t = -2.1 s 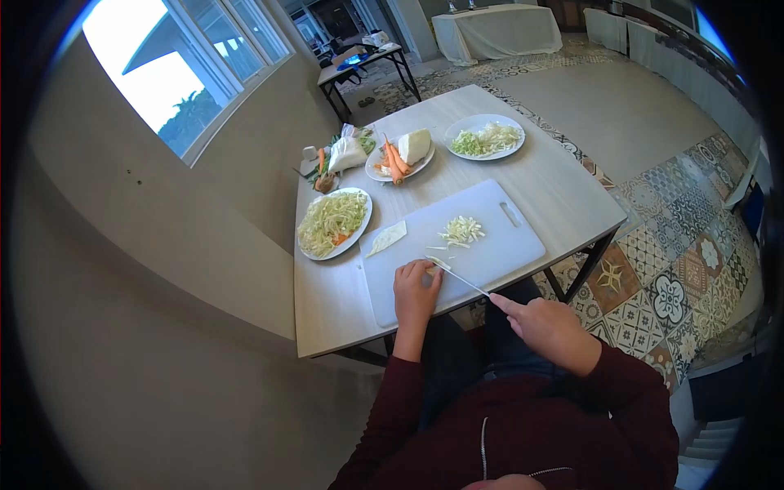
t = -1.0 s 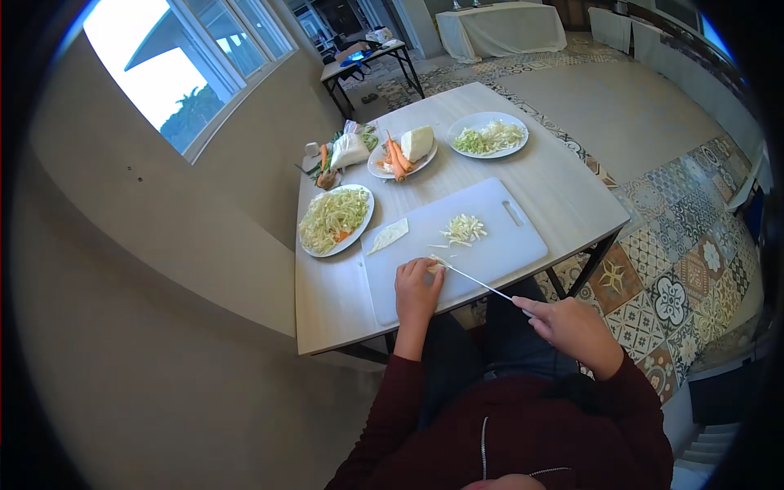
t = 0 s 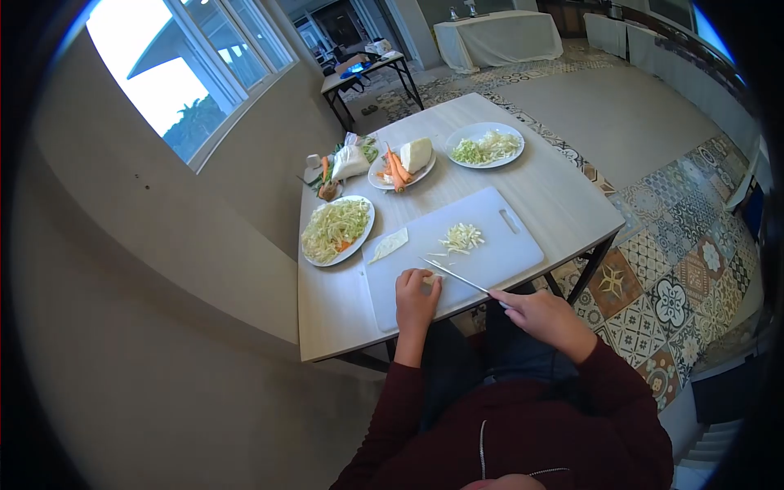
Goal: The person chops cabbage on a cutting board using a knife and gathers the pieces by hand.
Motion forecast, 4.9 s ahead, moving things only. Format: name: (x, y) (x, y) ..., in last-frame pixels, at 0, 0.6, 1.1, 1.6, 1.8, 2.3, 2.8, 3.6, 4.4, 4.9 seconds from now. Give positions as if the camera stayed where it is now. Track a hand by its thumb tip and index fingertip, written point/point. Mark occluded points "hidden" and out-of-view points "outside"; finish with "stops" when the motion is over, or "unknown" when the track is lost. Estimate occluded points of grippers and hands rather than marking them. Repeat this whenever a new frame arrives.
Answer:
white-handled kitchen knife: (475, 287) (472, 287) (483, 293) (460, 288) (482, 283) (458, 284) (484, 274) (475, 277) stops
small cabbage piece: (429, 278) (430, 277) (430, 274) (417, 279) (414, 280) (415, 277) (431, 271) (444, 267) stops
left hand: (437, 279)/(428, 276) (436, 280)/(426, 274) (436, 279)/(427, 276) (422, 279)/(417, 275) (419, 280)/(413, 274) (422, 279)/(413, 272) (438, 276)/(428, 266) (444, 270)/(440, 266) stops
right hand: (509, 312)/(494, 291) (514, 314)/(500, 293) (521, 321)/(507, 300) (492, 314)/(477, 294) (512, 311)/(499, 289) (488, 311)/(478, 291) (518, 306)/(509, 284) (508, 308)/(497, 284) stops

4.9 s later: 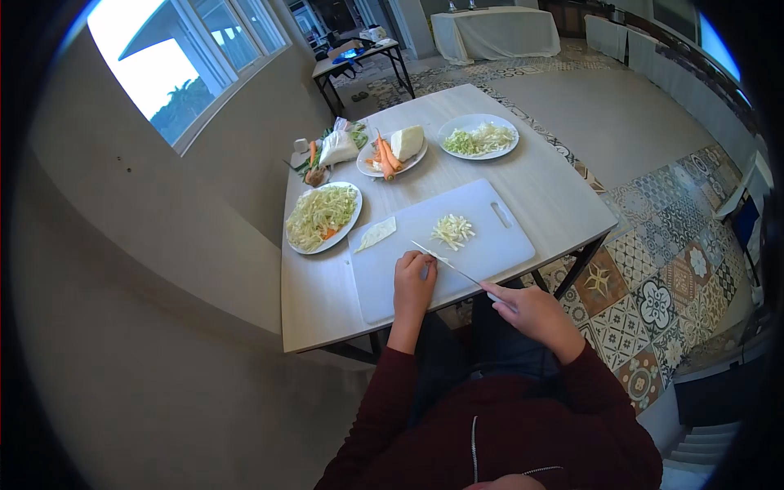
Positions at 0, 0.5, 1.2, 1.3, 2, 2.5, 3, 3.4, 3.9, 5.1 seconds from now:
white-handled kitchen knife: (468, 277) (477, 280) (477, 287) (486, 292) (461, 272) (470, 265) (466, 267) (462, 273) (481, 286) (473, 285)
right hand: (498, 307)/(485, 284) (509, 307)/(495, 286) (510, 316)/(497, 295) (520, 324)/(506, 299) (490, 304)/(480, 280) (494, 299)/(492, 273) (489, 294)/(502, 288) (484, 297)/(500, 292) (505, 313)/(523, 309) (495, 307)/(508, 303)

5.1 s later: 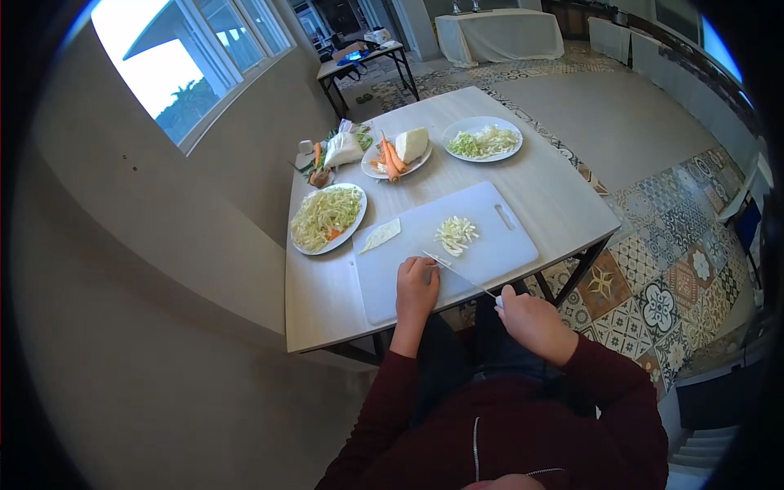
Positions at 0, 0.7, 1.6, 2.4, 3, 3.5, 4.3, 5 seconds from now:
white-handled kitchen knife: (477, 287) (467, 275) (477, 283) (484, 290) (459, 274) (479, 291) (474, 285) (475, 297)
right hand: (498, 308)/(511, 304) (487, 299)/(501, 292) (500, 309)/(517, 307) (504, 316)/(520, 317) (476, 299)/(491, 295) (496, 318)/(512, 315) (491, 311)/(508, 311) (493, 325)/(510, 324)

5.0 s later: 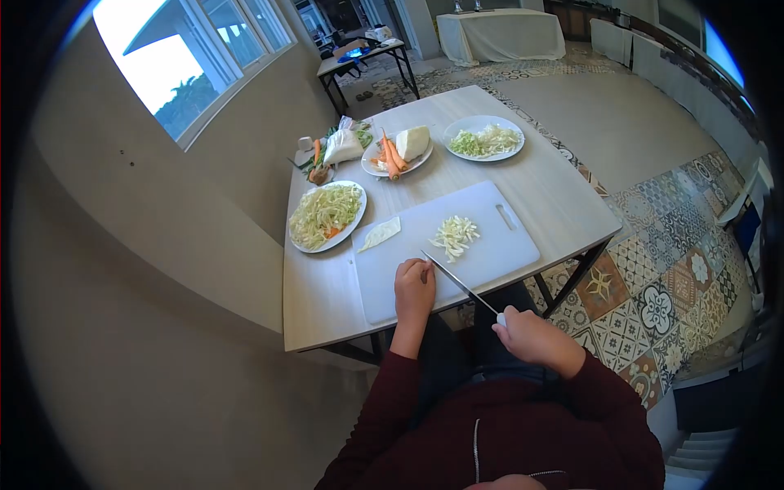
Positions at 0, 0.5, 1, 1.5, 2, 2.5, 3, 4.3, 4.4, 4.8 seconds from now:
white-handled kitchen knife: (475, 298) (456, 278) (477, 297) (474, 292) (468, 294) (458, 284) (490, 272) (483, 285) (482, 291) (492, 268)
flat cabbage wedge slice: (382, 233) (382, 233) (382, 233) (382, 233) (382, 233) (382, 233) (382, 233) (367, 220) stops
left hand: (430, 266)/(428, 266) (429, 269)/(428, 265) (430, 268)/(425, 268) (428, 270)/(425, 268) (428, 270)/(425, 268) (427, 270)/(425, 269) (430, 247)/(424, 236) (367, 225)/(360, 226) stops
right hand: (494, 326)/(510, 325) (469, 305)/(484, 309) (497, 326)/(512, 324) (492, 319)/(509, 319) (488, 323)/(503, 322) (476, 312)/(489, 308) (513, 304)/(527, 303) (511, 315)/(514, 302) (512, 319)/(515, 305) (516, 294)/(515, 296)

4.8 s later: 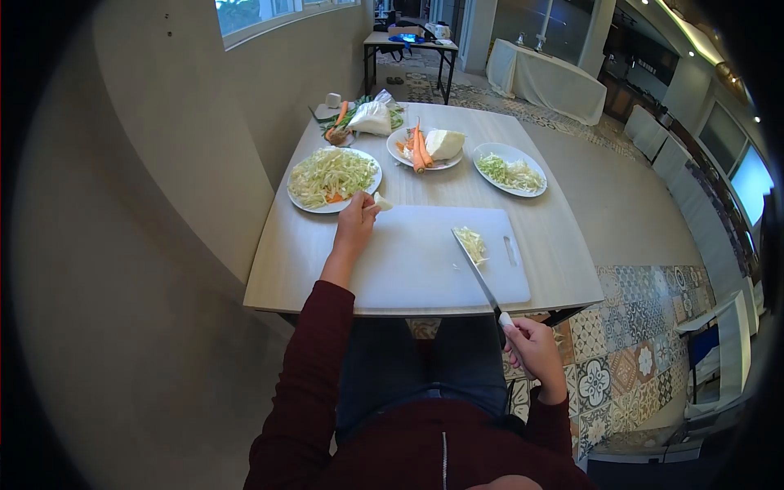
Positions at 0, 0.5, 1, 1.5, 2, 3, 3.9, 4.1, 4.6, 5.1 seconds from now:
white-handled kitchen knife: (490, 295) (482, 308) (465, 292) (488, 296) (500, 292) (498, 284) (544, 325) (543, 330) (549, 317) (555, 314)
flat cabbage wedge slice: (381, 201) (380, 202) (380, 203) (388, 210) (428, 246) (421, 250) (421, 250) (421, 250) (430, 252) (444, 243)
left hand: (376, 207)/(369, 206) (376, 208)/(369, 205) (377, 207)/(370, 205) (384, 210)/(379, 210) (434, 246)/(428, 238) (487, 274)/(494, 263) (464, 245)/(466, 238) (460, 241)/(456, 237) (412, 267)/(414, 246) (426, 252)/(429, 236)
right hand: (505, 327)/(501, 328) (500, 338)/(501, 332) (481, 323)/(486, 313) (502, 324)/(500, 323) (519, 314)/(503, 319) (504, 322)/(514, 311) (559, 367)/(568, 355) (557, 370)/(567, 358) (559, 356)/(569, 346) (565, 357)/(575, 345)

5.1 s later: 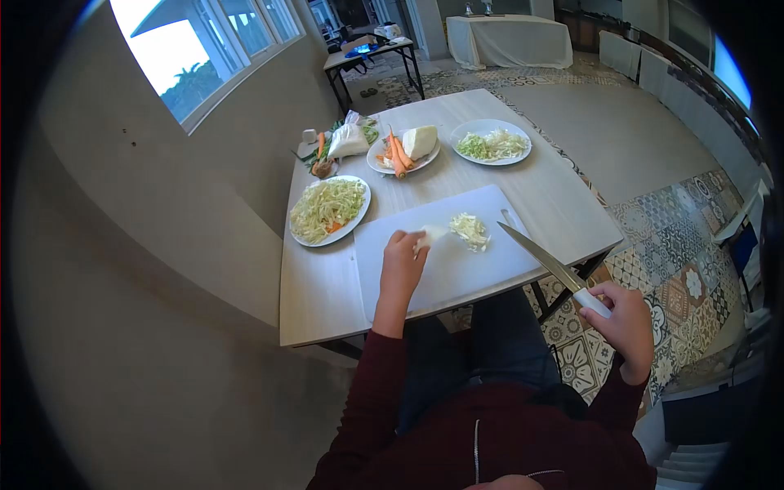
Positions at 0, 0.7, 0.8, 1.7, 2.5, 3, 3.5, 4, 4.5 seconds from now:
white-handled kitchen knife: (562, 272) (542, 272) (541, 272) (494, 281) (491, 300) (466, 270) (485, 294) (466, 269) (478, 272)
flat cabbage wedge slice: (426, 239) (423, 259) (427, 258) (442, 258) stops
left hand: (425, 250)/(423, 235) (426, 272)/(424, 258) (431, 276)/(430, 260) (440, 269)/(442, 255) stops
right hand: (585, 313)/(593, 297) (566, 309)/(573, 295) (567, 310)/(573, 295) (517, 316)/(511, 290) (513, 334)/(505, 311) (484, 299)/(475, 277) (504, 326)/(495, 304) (485, 297)/(475, 278) (498, 303)/(490, 282)

